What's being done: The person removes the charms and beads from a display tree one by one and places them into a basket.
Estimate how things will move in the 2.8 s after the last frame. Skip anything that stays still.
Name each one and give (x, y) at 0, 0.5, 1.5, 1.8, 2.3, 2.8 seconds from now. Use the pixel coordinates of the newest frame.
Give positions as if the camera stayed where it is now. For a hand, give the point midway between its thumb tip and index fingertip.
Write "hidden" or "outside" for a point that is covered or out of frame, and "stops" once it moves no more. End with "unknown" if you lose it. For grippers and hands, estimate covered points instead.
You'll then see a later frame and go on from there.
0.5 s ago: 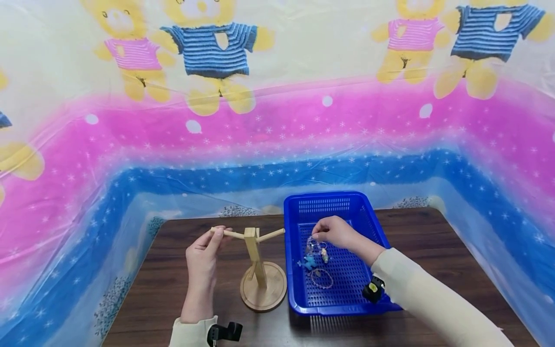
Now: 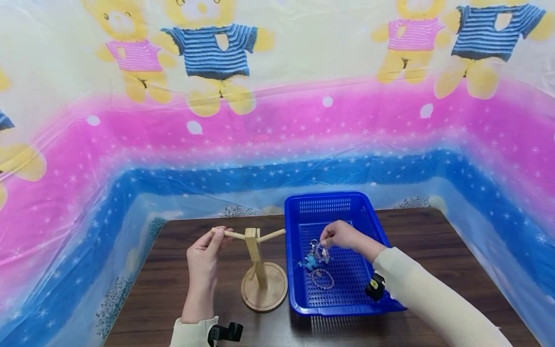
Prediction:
purple beaded bracelet: (322, 253) (329, 263) (335, 265) stops
right hand: (314, 241) (322, 252) (332, 251) stops

